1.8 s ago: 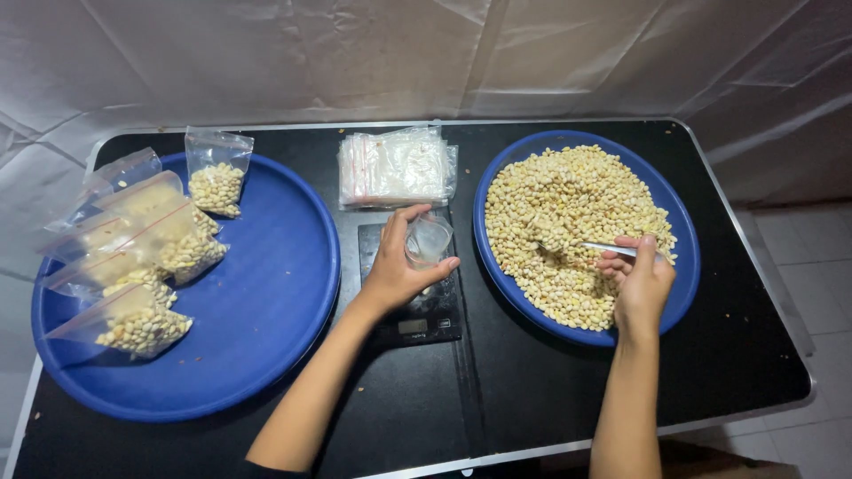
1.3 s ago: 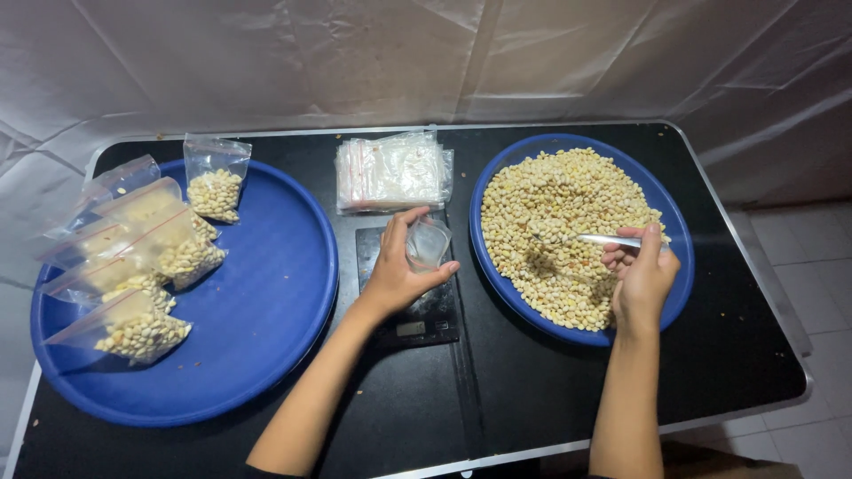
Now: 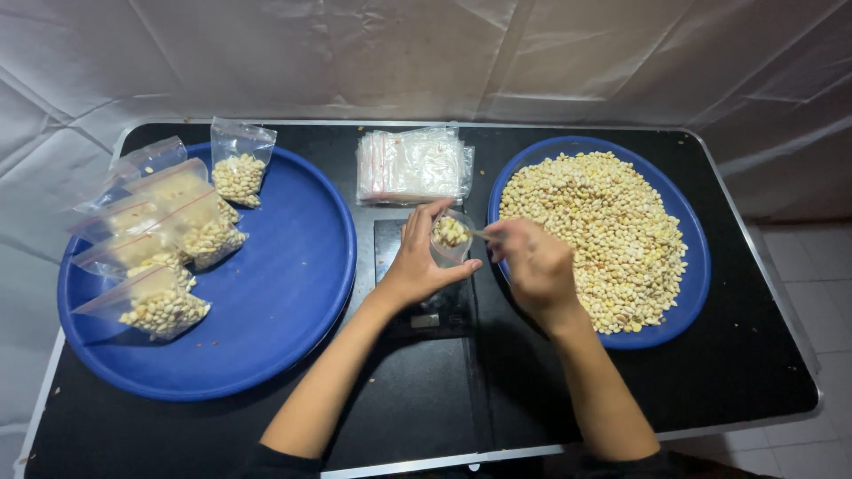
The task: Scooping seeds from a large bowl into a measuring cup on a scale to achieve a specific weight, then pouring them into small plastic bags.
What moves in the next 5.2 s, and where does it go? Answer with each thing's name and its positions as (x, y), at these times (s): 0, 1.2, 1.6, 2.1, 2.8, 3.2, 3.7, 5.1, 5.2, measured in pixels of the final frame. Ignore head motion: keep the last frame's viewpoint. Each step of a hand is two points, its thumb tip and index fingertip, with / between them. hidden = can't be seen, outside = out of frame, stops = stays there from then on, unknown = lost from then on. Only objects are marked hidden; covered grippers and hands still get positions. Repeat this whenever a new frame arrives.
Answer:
metal spoon: (487, 237) (605, 232) (602, 235) (608, 238) (611, 236) (609, 235) (542, 224) (582, 237) (606, 250)
left hand: (479, 269)/(450, 203) (462, 271)/(448, 207) (461, 270)/(447, 209) (462, 269)/(449, 209) (462, 268)/(450, 209) (463, 270)/(452, 209) (462, 275)/(456, 212) (464, 274)/(453, 210) (468, 271)/(455, 211)
right hand: (501, 230)/(487, 230) (650, 224)/(616, 226) (653, 226)/(614, 230) (663, 230)/(622, 233) (666, 226)/(625, 230) (664, 224)/(621, 230) (596, 198)/(553, 214) (625, 224)/(587, 234) (657, 237)/(620, 242)

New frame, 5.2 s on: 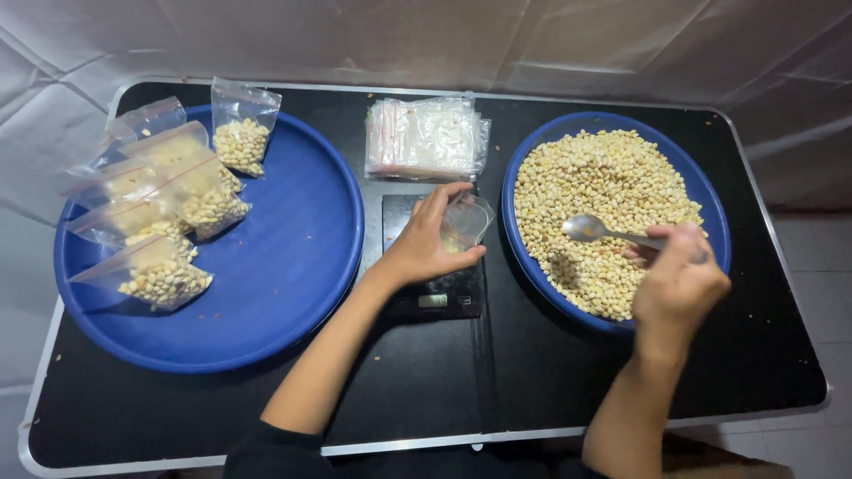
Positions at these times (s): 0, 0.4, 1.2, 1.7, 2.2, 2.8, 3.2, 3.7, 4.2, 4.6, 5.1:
metal spoon: (631, 238) (632, 270) (623, 243) (627, 239) (606, 220) (521, 217) (489, 236) (622, 230) (621, 282) (608, 254) (630, 256)
left hand: (483, 253)/(472, 189) (481, 250)/(469, 186) (478, 256)/(466, 186) (482, 257)/(468, 186) (481, 257)/(467, 186) (479, 256)/(466, 186) (481, 255)/(469, 183) (483, 257)/(466, 182) (462, 222)/(462, 178) (449, 211)/(460, 175) (445, 208)/(460, 174)
right hand: (690, 227)/(647, 230) (666, 261)/(635, 264) (671, 237)/(632, 236) (680, 233)/(640, 232) (666, 207)/(619, 211) (566, 197)/(526, 209) (494, 238)/(483, 235) (681, 236)/(636, 228) (652, 279)/(630, 280) (632, 247)/(607, 248) (679, 254)/(642, 252)

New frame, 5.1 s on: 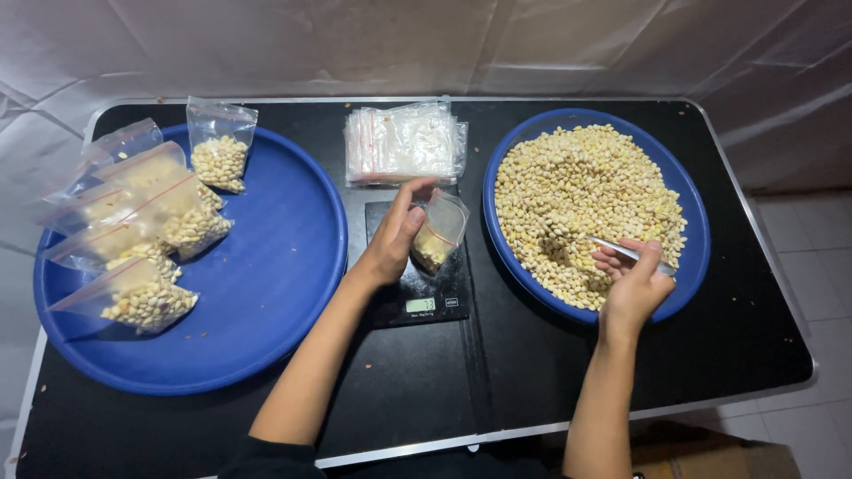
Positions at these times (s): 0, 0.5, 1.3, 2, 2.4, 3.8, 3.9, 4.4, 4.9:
metal spoon: (610, 246) (573, 214) (473, 241) (607, 257) (583, 235) (500, 218) (498, 217) (495, 226) (579, 227)
right hand: (656, 241)/(621, 241) (628, 198)/(586, 205) (476, 252)/(470, 241) (644, 246)/(615, 251) (607, 223)/(581, 227) (536, 193)/(505, 210) (535, 193)/(504, 210) (523, 215)/(501, 224) (629, 223)/(592, 227)

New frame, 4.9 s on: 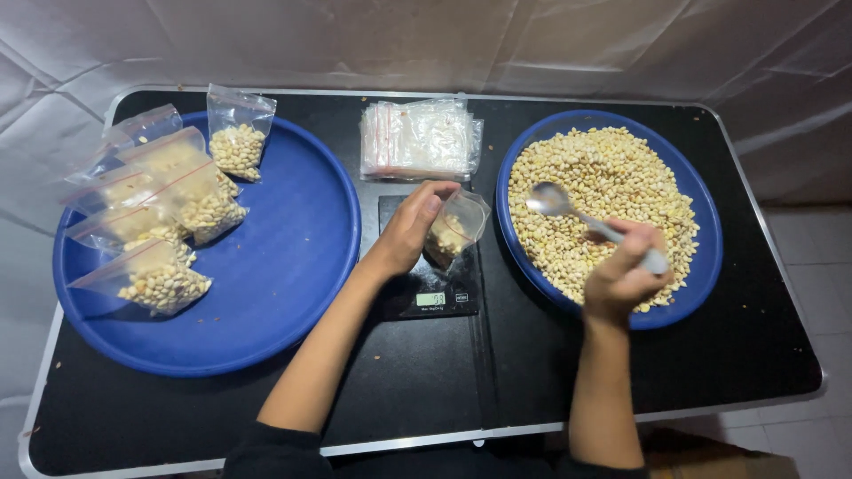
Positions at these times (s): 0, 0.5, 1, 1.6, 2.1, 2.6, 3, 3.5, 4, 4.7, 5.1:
metal spoon: (595, 226) (603, 265) (596, 263) (591, 254) (597, 252) (574, 245) (642, 251) (588, 268) (578, 278) stops
small zip bag of seeds: (455, 228) (456, 228) (456, 224) (456, 225) (457, 225) (456, 227) (456, 226) (455, 225) (450, 231) (439, 242) (449, 259)
left hand: (435, 198)/(459, 186) (435, 198)/(460, 189) (437, 198)/(458, 184) (438, 196)/(458, 184) (438, 197)/(458, 185) (439, 197)/(460, 187) (441, 196)/(460, 186) (436, 193)/(458, 184) (445, 196)/(453, 193) (415, 212)/(413, 193) (424, 249)/(416, 225)
right hand: (647, 224)/(608, 227) (625, 259)/(610, 265) (620, 260)/(607, 262) (622, 254)/(601, 254) (649, 258)/(619, 253) (622, 256)/(593, 250) (689, 269)/(661, 261) (605, 260)/(631, 250) (478, 263)/(486, 250) (473, 242)/(474, 241) (479, 244)/(481, 242)

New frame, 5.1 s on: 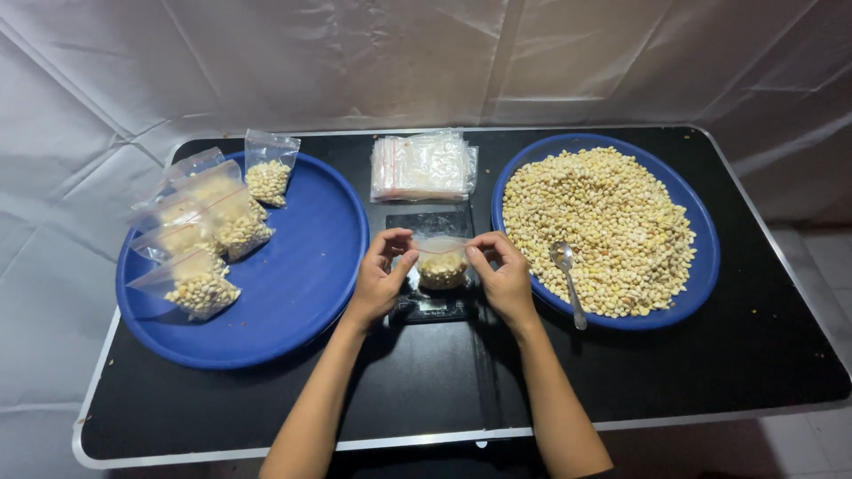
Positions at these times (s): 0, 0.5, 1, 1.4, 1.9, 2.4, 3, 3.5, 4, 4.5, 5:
small zip bag of seeds: (441, 262) (438, 268) (437, 272) (436, 276) (435, 279) (434, 280) (437, 272) (459, 259) (399, 252) (225, 239) (243, 243)
left hand: (418, 253)/(410, 232) (416, 257)/(404, 241) (420, 259)/(404, 239) (427, 265)/(410, 240) (433, 269)/(415, 241) (435, 273)/(419, 243) (415, 262)/(391, 229) (429, 268)/(412, 236) (376, 245)/(375, 245) (217, 242)/(219, 243) (231, 229)/(229, 228)
right hand: (467, 247)/(469, 246) (459, 254)/(462, 256) (451, 259)/(453, 258) (444, 262)/(447, 260) (436, 267)/(439, 266) (434, 271)/(435, 271) (461, 257)/(461, 258) (479, 247)/(478, 246) (491, 241)/(489, 242) stops

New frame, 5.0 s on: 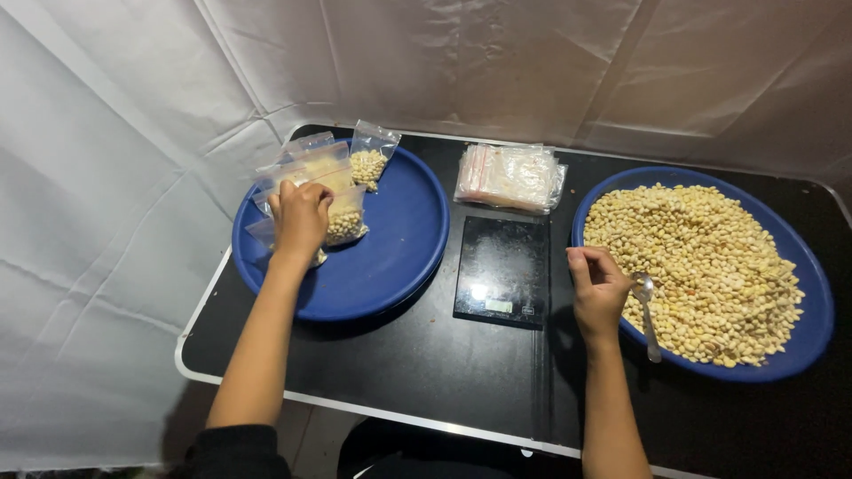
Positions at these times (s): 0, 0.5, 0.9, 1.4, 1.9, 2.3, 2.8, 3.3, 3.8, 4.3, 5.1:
empty clear zip bag: hidden hidden hidden hidden (510, 173) (511, 173) (523, 169) (542, 137) (521, 142) (555, 155) (532, 146)
left hand: (333, 201)/(331, 200) (318, 196)/(316, 196) (321, 201)/(318, 182) (399, 209)/(397, 214) (487, 176)/(464, 178) (481, 176)/(476, 181) (496, 168)/(500, 168) (531, 183)/(528, 176) (546, 193)/(538, 187) (551, 180)/(548, 184) (546, 172)/(541, 169)
right hand: (573, 249)/(570, 251) (569, 250)/(566, 253) (559, 252)/(558, 255) (613, 288)/(624, 286) (608, 277)/(610, 277) (594, 283)/(594, 282) (575, 276)/(576, 278) (546, 177)/(552, 170) (545, 176)/(545, 172) (550, 186)/(551, 188) (554, 175)/(549, 180)

